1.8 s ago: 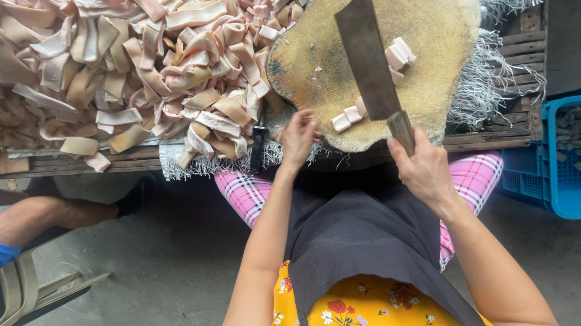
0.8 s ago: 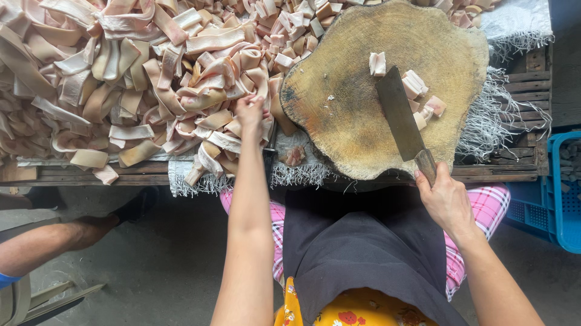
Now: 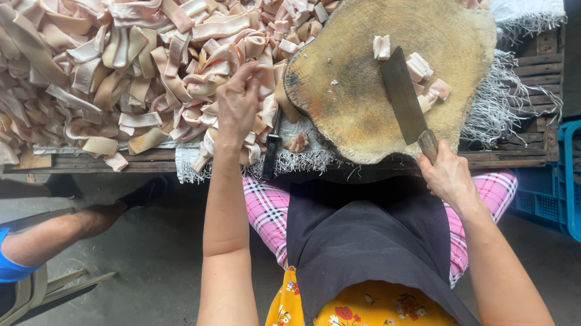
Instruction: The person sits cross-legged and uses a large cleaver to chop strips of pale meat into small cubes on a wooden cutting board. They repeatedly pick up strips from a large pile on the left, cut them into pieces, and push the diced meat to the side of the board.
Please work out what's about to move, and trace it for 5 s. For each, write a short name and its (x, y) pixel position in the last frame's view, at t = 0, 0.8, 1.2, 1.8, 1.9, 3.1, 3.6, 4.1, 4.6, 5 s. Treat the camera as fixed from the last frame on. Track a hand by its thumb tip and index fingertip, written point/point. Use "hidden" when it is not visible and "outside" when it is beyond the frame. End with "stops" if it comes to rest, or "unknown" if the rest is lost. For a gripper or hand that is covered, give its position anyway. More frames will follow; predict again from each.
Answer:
large cleaver: (408, 106) (406, 91) (406, 102) (416, 97) (414, 95) (419, 72) (394, 104) (381, 110) (381, 113) (412, 75)
long pale pink meat strip: (261, 78) (362, 133) (367, 140) (396, 105) (395, 109) (365, 123) (356, 129) (356, 130) (361, 125) (365, 123)
left hand: (261, 75)/(264, 68) (330, 140)/(337, 138) (348, 162)/(356, 155) (388, 97)/(390, 85) (372, 101)/(374, 89) (333, 137)/(332, 132) (325, 137)/(325, 131) (331, 137)/(330, 131) (342, 130)/(342, 125) (347, 129)/(346, 123)
right hand: (419, 153)/(435, 154) (418, 145)/(429, 148) (417, 151)/(434, 147) (419, 147)/(434, 150) (418, 147)/(432, 148) (429, 129)/(442, 125) (414, 148)/(429, 146) (401, 156)/(417, 152) (396, 159)/(412, 153) (417, 148)/(430, 138)

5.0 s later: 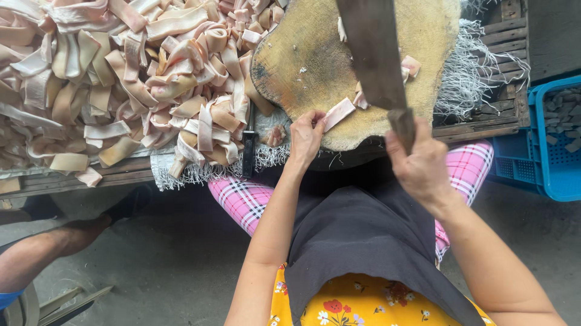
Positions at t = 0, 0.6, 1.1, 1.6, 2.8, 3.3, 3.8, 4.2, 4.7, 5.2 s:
large cleaver: (379, 59) (350, 82) (349, 94) (387, 98) (361, 98) (353, 105) (349, 87) (363, 75) (352, 99) (342, 130)
pale meat strip with pointed end: (205, 128) (205, 128) (205, 128) (208, 125) (324, 124) (333, 122) (341, 118) (337, 119) (331, 123) (344, 108)
left hand: (323, 120)/(322, 113) (322, 115)/(320, 109) (254, 121)/(249, 113) (222, 130)/(210, 129) (307, 128)/(304, 122) (321, 126)/(316, 120) (325, 122)/(322, 120) (325, 118)/(327, 111) (327, 124)/(323, 117) (248, 108)/(234, 94)
right hand: (392, 134)/(404, 122) (374, 151)/(385, 134) (380, 155)/(387, 135) (405, 146)/(416, 146) (384, 144)/(399, 137) (372, 153)/(389, 147) (374, 151)/(387, 139) (387, 143)/(398, 133) (378, 147)/(388, 138) (374, 173)/(382, 160)

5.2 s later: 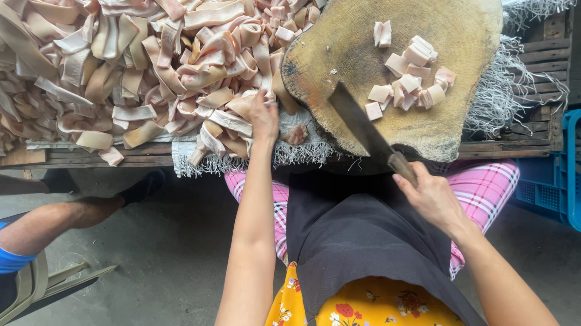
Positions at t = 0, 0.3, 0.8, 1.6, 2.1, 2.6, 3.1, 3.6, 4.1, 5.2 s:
large cleaver: (369, 132) (408, 108) (415, 106) (390, 69) (408, 79) (390, 92) (388, 98) (370, 108) (372, 131) (404, 107)
flat tan and white meat strip: (283, 91) (279, 81) (309, 96) (355, 123) (361, 126) (358, 124) (363, 119) (358, 121) hidden hidden
white fatty meat strip: (231, 122) (231, 122) (231, 122) (231, 122) (231, 122) (231, 122) (231, 122) (231, 122) (237, 118) (362, 129)
left hand: (274, 103)/(262, 88) (283, 98)/(273, 83) (308, 106)/(316, 99) (336, 127)/(330, 119) (347, 128)/(343, 126) (347, 125)/(345, 124) (351, 119)/(352, 112) (356, 123)/(353, 115) (257, 130)/(243, 125) (342, 128)/(344, 134)
right hand: (398, 178)/(406, 167) (422, 160)/(437, 157) (427, 158)/(442, 159) (409, 152)/(420, 140) (422, 148)/(436, 136) (410, 151)/(421, 141) (410, 152)/(423, 142) (395, 154)/(407, 147) (403, 178)/(413, 167) (416, 159)/(429, 154)

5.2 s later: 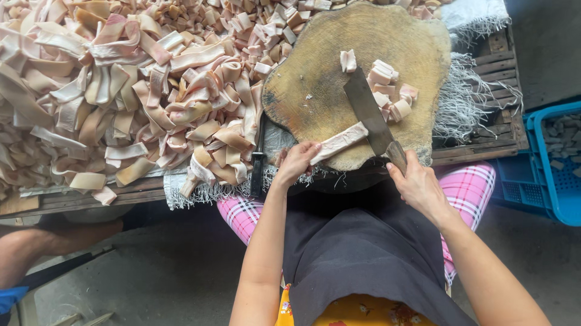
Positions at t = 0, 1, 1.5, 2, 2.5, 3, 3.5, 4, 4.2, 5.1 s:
large cleaver: (372, 119) (374, 80) (364, 101) (355, 118) (349, 125) (346, 127) (339, 119) (342, 128) (341, 150) (370, 116)
wide tan and pink meat strip: (232, 139) (232, 139) (232, 139) (232, 139) (232, 139) (232, 139) (232, 139) (232, 139) (227, 136) (341, 137)
left hand: (321, 144)/(325, 149) (321, 146)/(318, 146) (324, 142)/(319, 142) (320, 144)/(316, 141) (327, 140)/(323, 138) (330, 138)/(326, 136) (325, 136)/(324, 130) (272, 142)/(262, 135) (245, 137)/(218, 139) (322, 144)/(324, 142)
right hand: (389, 164)/(401, 159) (393, 142)/(404, 129) (386, 148)/(398, 137) (378, 156)/(387, 148) (369, 169)/(381, 155) (368, 168)/(380, 161) (365, 168)/(377, 159) (376, 177)/(383, 164) (374, 185)/(380, 176) (391, 161)/(399, 155)

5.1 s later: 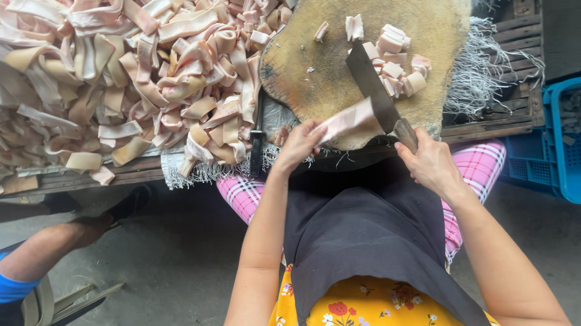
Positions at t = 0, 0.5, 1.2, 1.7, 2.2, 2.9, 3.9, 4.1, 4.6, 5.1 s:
large cleaver: (378, 95) (369, 67) (350, 109) (360, 68) (382, 64) (339, 113) (371, 84) (372, 82) stops
wide tan and pink meat strip: (345, 120) (339, 121) (334, 128) (339, 118) (340, 120) (336, 121) hidden hidden hidden hidden
narrow curved meat strip: hidden hidden hidden hidden hidden hidden hidden hidden (214, 126) (313, 73)
short white meat strip: hidden hidden hidden hidden hidden hidden hidden hidden (204, 119) (291, 72)
left hand: (325, 125)/(326, 124) (319, 132)/(315, 130) (323, 129)/(319, 127) (329, 126)/(324, 119) (328, 124)/(326, 122) (328, 122)/(326, 119) (236, 145)/(232, 144) (237, 142)/(234, 143) (191, 115)/(207, 115) (309, 85)/(309, 82)
right hand: (398, 145)/(408, 138) (388, 141)/(399, 133) (373, 153)/(388, 147) (381, 138)/(391, 127) (393, 135)/(406, 124) (364, 158)/(380, 150) (393, 130)/(409, 122) stops

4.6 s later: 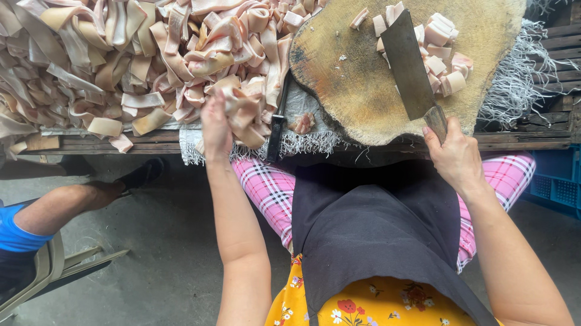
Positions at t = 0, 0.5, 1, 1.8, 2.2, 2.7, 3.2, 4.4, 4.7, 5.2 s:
large cleaver: (411, 75) (412, 75) (413, 77) (409, 76) (413, 60) (406, 79) (388, 94) (386, 91) (436, 57) (397, 99)
narrow curved meat strip: (238, 106) (343, 62) (377, 76) (356, 98) (370, 97) (373, 105) (365, 114) (366, 111) (360, 108) hidden
short white meat strip: (229, 98) (323, 57) (328, 79) (328, 79) (328, 79) (328, 79) (328, 79) (328, 79) (339, 89) (349, 99)
left hand: (217, 92)/(232, 94) (339, 73)/(338, 70) (368, 108)/(377, 98) (336, 99)/(332, 103) (350, 102)/(347, 104) (350, 109)/(346, 110) (348, 114)/(343, 115) (359, 108)/(356, 105) (343, 77)/(355, 70) (324, 92)/(319, 86)
right hand: (425, 129)/(442, 125) (425, 130)/(442, 126) (425, 133)/(444, 128) (422, 131)/(441, 128) (429, 123)/(442, 115) (427, 131)/(441, 121) (408, 144)/(424, 128) (405, 142)/(417, 138) (438, 134)/(451, 127) (416, 151)/(430, 146)

